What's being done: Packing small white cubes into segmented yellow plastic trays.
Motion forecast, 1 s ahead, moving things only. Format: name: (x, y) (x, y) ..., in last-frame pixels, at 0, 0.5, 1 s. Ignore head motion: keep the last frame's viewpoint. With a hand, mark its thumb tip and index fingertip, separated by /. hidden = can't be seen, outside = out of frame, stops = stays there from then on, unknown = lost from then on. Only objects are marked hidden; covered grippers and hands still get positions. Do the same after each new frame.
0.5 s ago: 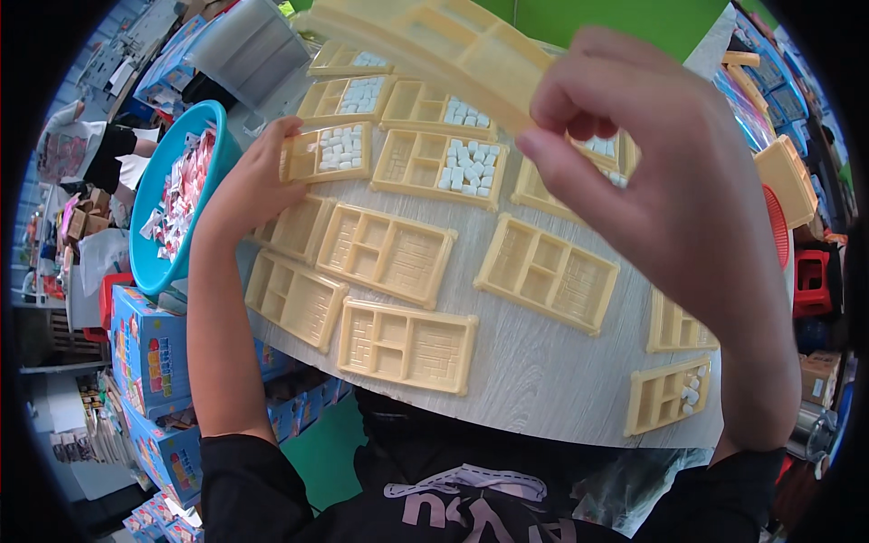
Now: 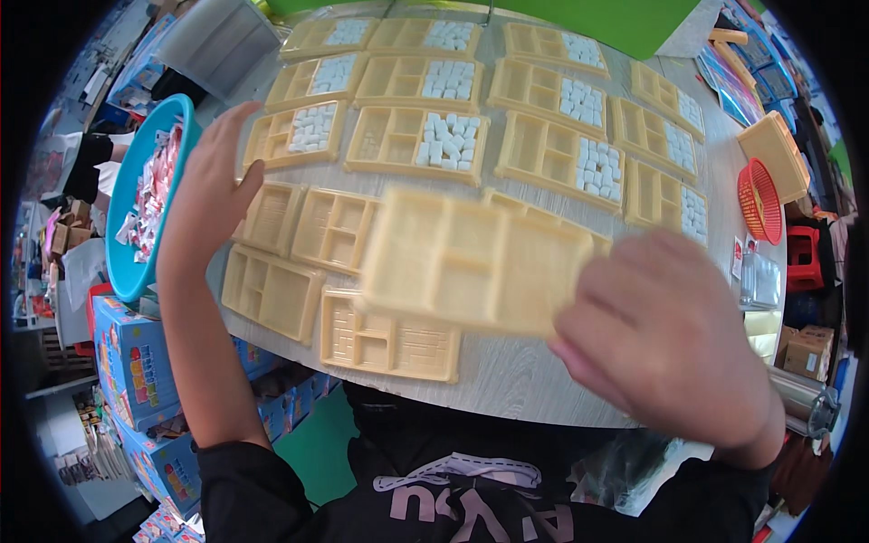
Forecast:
empty yellow segmented plastic tray: (478, 265) (529, 330) (529, 330)
left hand: (251, 165)/(253, 109) (409, 465)/(417, 460) (393, 480)/(400, 467)
right hand: (576, 341)/(595, 328) (574, 449)/(580, 432) (545, 507)/(540, 491)

